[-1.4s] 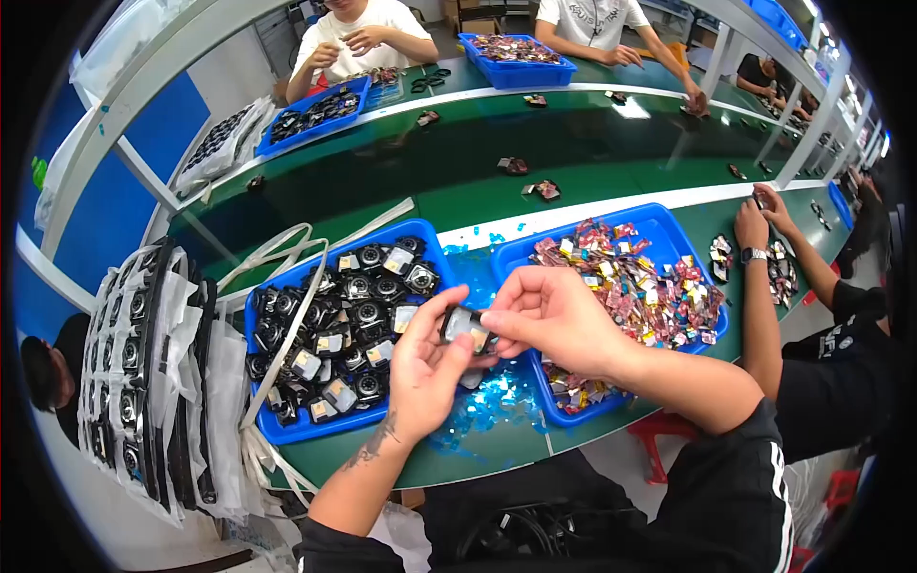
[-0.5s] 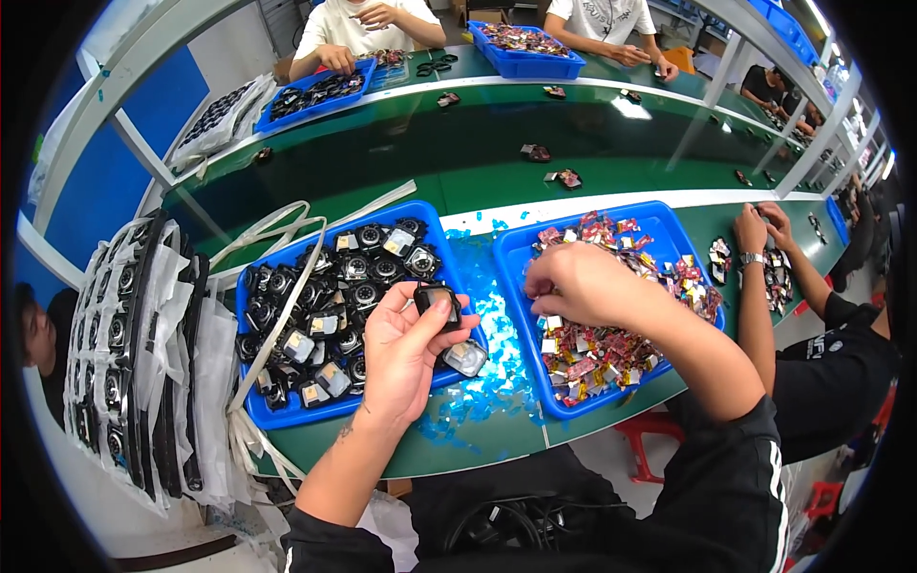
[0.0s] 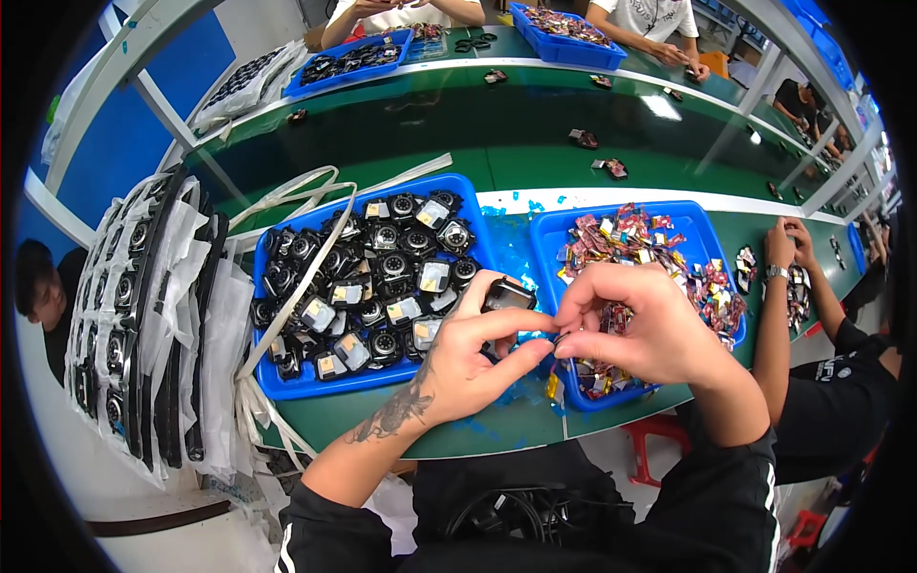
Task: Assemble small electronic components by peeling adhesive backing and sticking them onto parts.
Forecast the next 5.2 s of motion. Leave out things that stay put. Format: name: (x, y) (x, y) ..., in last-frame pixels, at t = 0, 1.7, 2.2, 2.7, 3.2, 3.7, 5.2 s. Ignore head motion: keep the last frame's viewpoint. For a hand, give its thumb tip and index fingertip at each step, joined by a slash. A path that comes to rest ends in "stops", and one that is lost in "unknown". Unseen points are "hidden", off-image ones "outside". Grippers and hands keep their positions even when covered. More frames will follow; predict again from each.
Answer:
black smartwatch case: (509, 299) (528, 301) (538, 296) (545, 301) (538, 291) (558, 326) (557, 161)
red circuit board with battery: (562, 341) (548, 334) (541, 328) (549, 338) (560, 324) (566, 334) (551, 155)
left hand: (541, 353)/(551, 324) (521, 321)/(520, 254) (527, 327)/(532, 275) (531, 332)/(536, 282) (522, 322)/(541, 288) (547, 353)/(553, 342) (449, 283)/(431, 265)
right hand: (564, 351)/(573, 321) (557, 325)/(559, 314) (546, 318)/(548, 307) (547, 320)/(561, 315) (569, 345)/(575, 324) (581, 355)/(583, 339) (543, 169)/(556, 152)

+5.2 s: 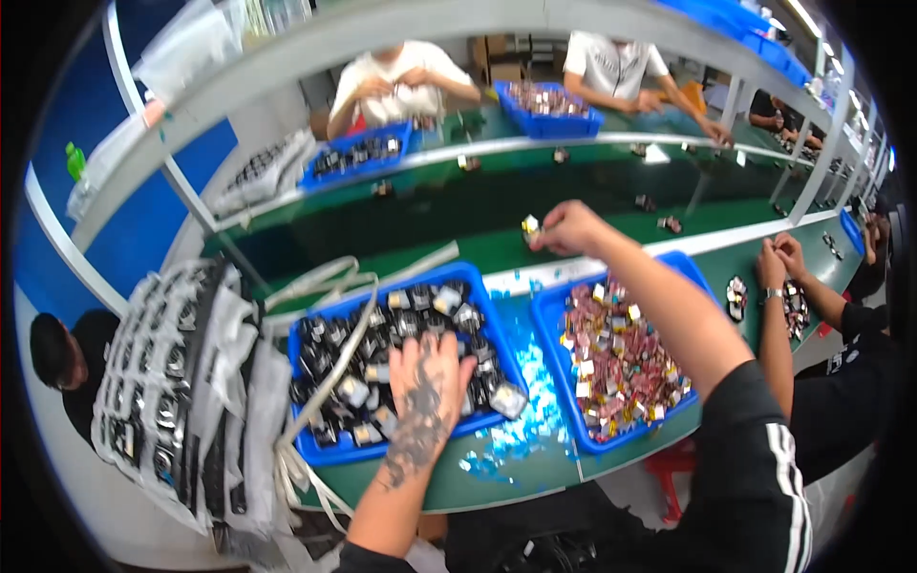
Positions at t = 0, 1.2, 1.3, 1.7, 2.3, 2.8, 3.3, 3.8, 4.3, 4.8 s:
black smartwatch case: (542, 238) (558, 256) stops
red circuit board with battery: (536, 233) (554, 253) stops
black smartwatch case: hidden (483, 355) (492, 359) (498, 362) (531, 377) (527, 378) (505, 365) (529, 359) stops
red circuit board with battery: hidden hidden hidden (624, 374) (568, 398) (570, 403) (539, 371) (540, 394) stops
left hand: (459, 359)/(442, 345) (471, 348)/(489, 335) (480, 350)/(495, 335) (497, 363)/(504, 334) (563, 420)/(561, 396) (559, 408)/(557, 402) (544, 386)/(542, 382) (528, 384)/(522, 328) (536, 387)/(530, 334) (536, 391)/(533, 339)
right hand: (531, 247)/(540, 228) (618, 351)/(616, 326) (632, 378)/(631, 358) (624, 382)/(629, 369) (577, 388)/(571, 376) (571, 387)/(569, 395) (562, 375)/(556, 358) (550, 375)/(544, 364) stops

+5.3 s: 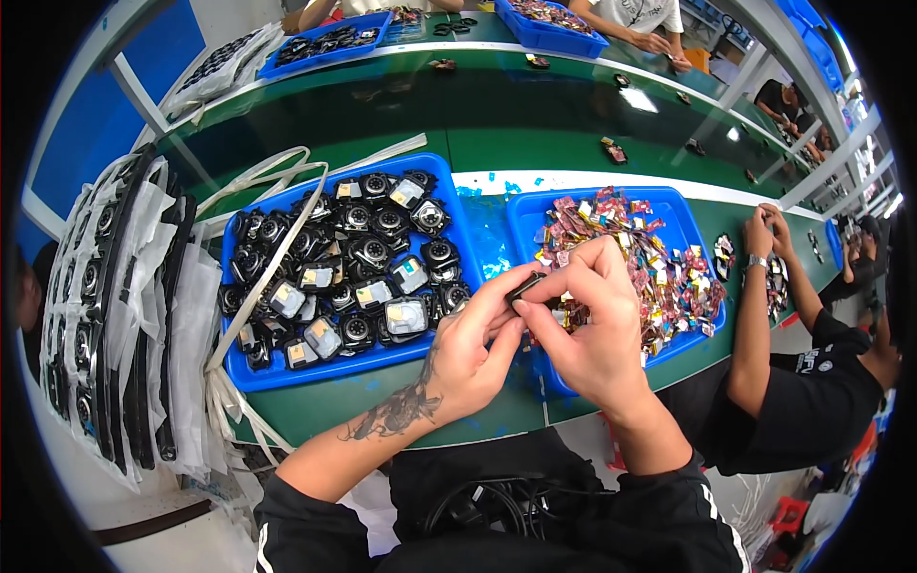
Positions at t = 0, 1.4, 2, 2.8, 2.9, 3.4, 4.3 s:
black smartwatch case: (526, 286) (535, 301) (528, 300) (568, 138) stops
red circuit board with battery: (527, 335) (547, 315) (536, 316) (562, 137) stops
black smartwatch case: hidden hidden hidden (412, 266) (409, 246) (448, 257) (486, 308)
red circuit board with battery: hidden hidden hidden hidden hidden (635, 211) (542, 327)
left hand: (517, 321)/(524, 261) (529, 329)/(542, 287) (526, 326)/(536, 271) (405, 270)/(401, 252) (414, 249)/(415, 233) (450, 263)/(458, 215) (523, 335)/(531, 316)
right hand: (532, 306)/(549, 294) (546, 322)/(570, 288) (537, 312)/(564, 274) (554, 138)/(564, 128) (572, 150)/(575, 144) (637, 225)/(633, 216) (551, 319)/(554, 324)

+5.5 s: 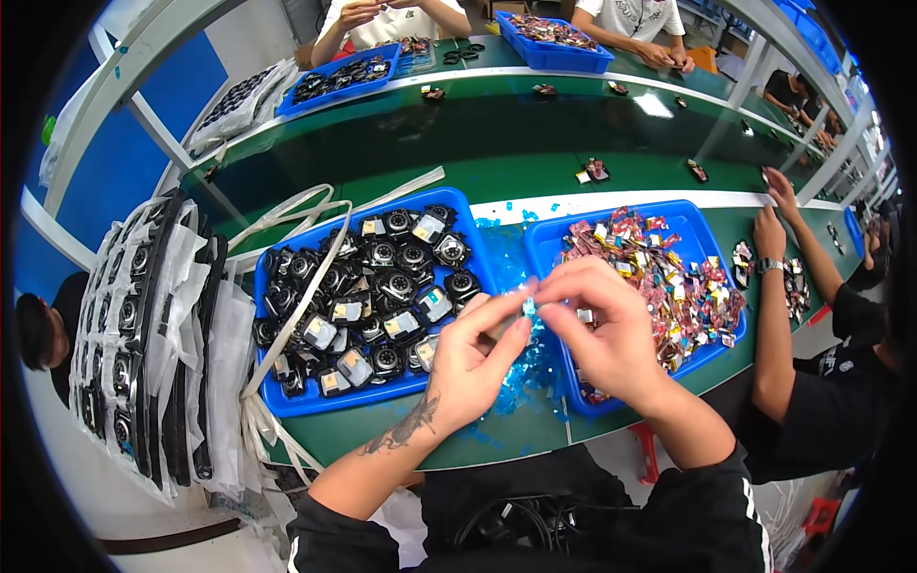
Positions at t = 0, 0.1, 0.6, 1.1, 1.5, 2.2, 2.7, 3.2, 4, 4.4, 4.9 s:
black smartwatch case: (502, 327) (516, 306) (524, 340) (540, 322) (529, 308) (549, 311) (549, 314) (563, 327) (548, 324) (559, 331) (557, 319)
red circuit board with battery: (533, 309) (574, 301) (550, 350) (546, 363) (551, 338) (550, 338) (543, 352) (552, 364) (561, 351) (566, 342) (549, 337)
left hand: (528, 326)/(529, 295) (512, 317)/(509, 269) (520, 335)/(529, 294) (531, 337)/(526, 281) (504, 323)/(512, 300) (524, 344)/(521, 308) (530, 350)/(532, 316) (531, 351)/(537, 324) (535, 350)/(549, 323) (550, 359)/(560, 342) (549, 349)/(545, 294)
right hand: (552, 308)/(549, 295) (575, 305)/(574, 290) (556, 346)/(553, 333) (553, 342)/(544, 326) (552, 339)/(552, 325) (562, 331)/(563, 323) (556, 332)/(557, 323) (560, 337)/(593, 338) (579, 345)/(574, 334) (575, 349)/(585, 328) (565, 335)/(587, 312)

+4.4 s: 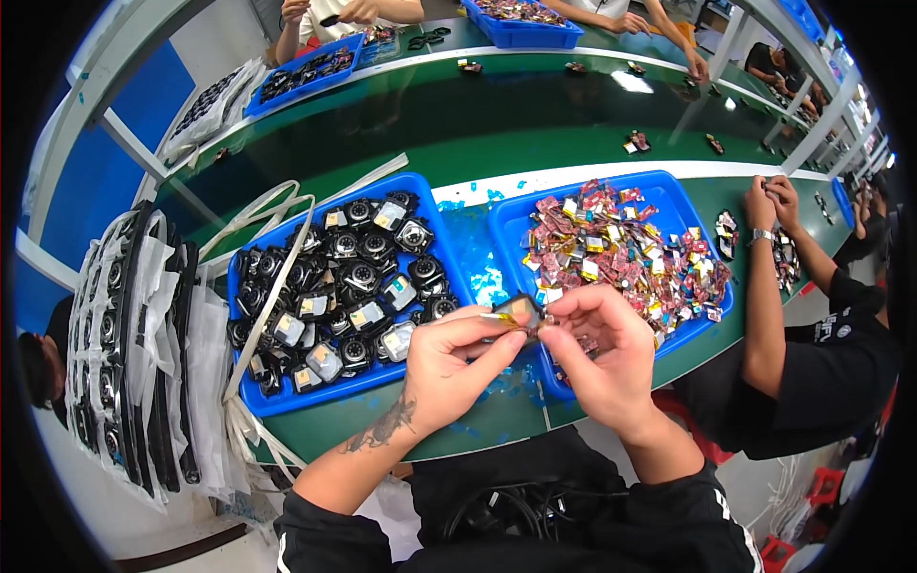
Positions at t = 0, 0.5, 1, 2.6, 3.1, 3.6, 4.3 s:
black smartwatch case: (519, 315) (515, 302) (506, 309) (564, 135) stops
red circuit board with battery: (527, 327) (508, 322) (502, 324) (559, 130) stops
black smartwatch case: hidden hidden hidden hidden (408, 268) (416, 273) (490, 340)
left hand: (517, 344)/(528, 325) (517, 333)/(508, 276) (512, 336)/(506, 286) (411, 306)/(398, 274) (404, 267)/(403, 253) (415, 271)/(419, 243) (516, 349)/(526, 328)

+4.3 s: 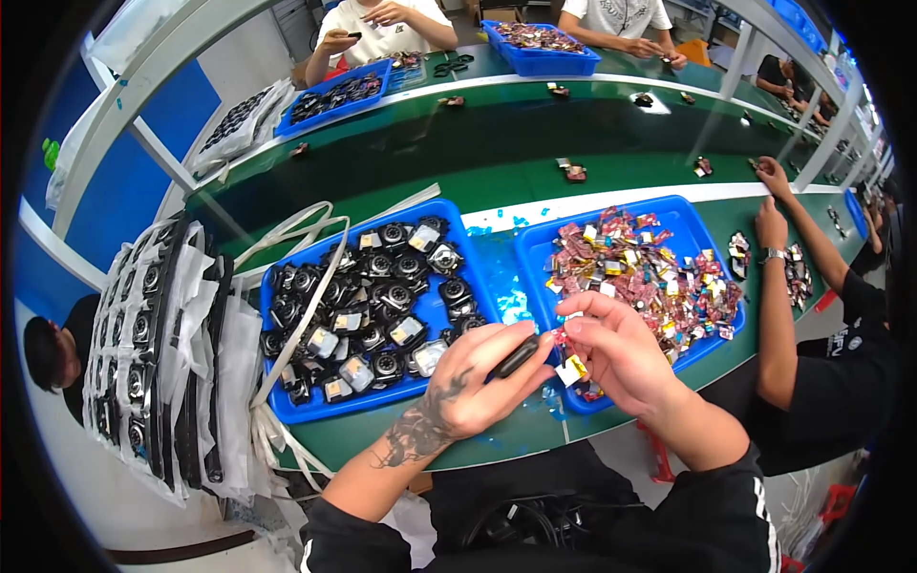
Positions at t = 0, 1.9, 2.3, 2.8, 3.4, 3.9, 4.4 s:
black smartwatch case: (513, 357) (497, 306) (520, 314) (520, 315) (510, 308) (515, 330) (523, 346)
red circuit board with battery: (567, 352) (554, 335) (531, 345) (526, 344) (533, 341) (545, 355) (538, 362)
left hand: (536, 365)/(547, 345) (506, 332)/(499, 275) (519, 347)/(517, 285) (520, 349)/(522, 291) (507, 337)/(502, 281) (527, 357)/(537, 331) (534, 371)/(540, 356)
right hand: (571, 319)/(562, 308) (570, 332)/(572, 316) (534, 335)/(535, 323) (531, 335)/(534, 328) (546, 350)/(557, 330) (565, 354)/(553, 337) (559, 365)/(563, 350)

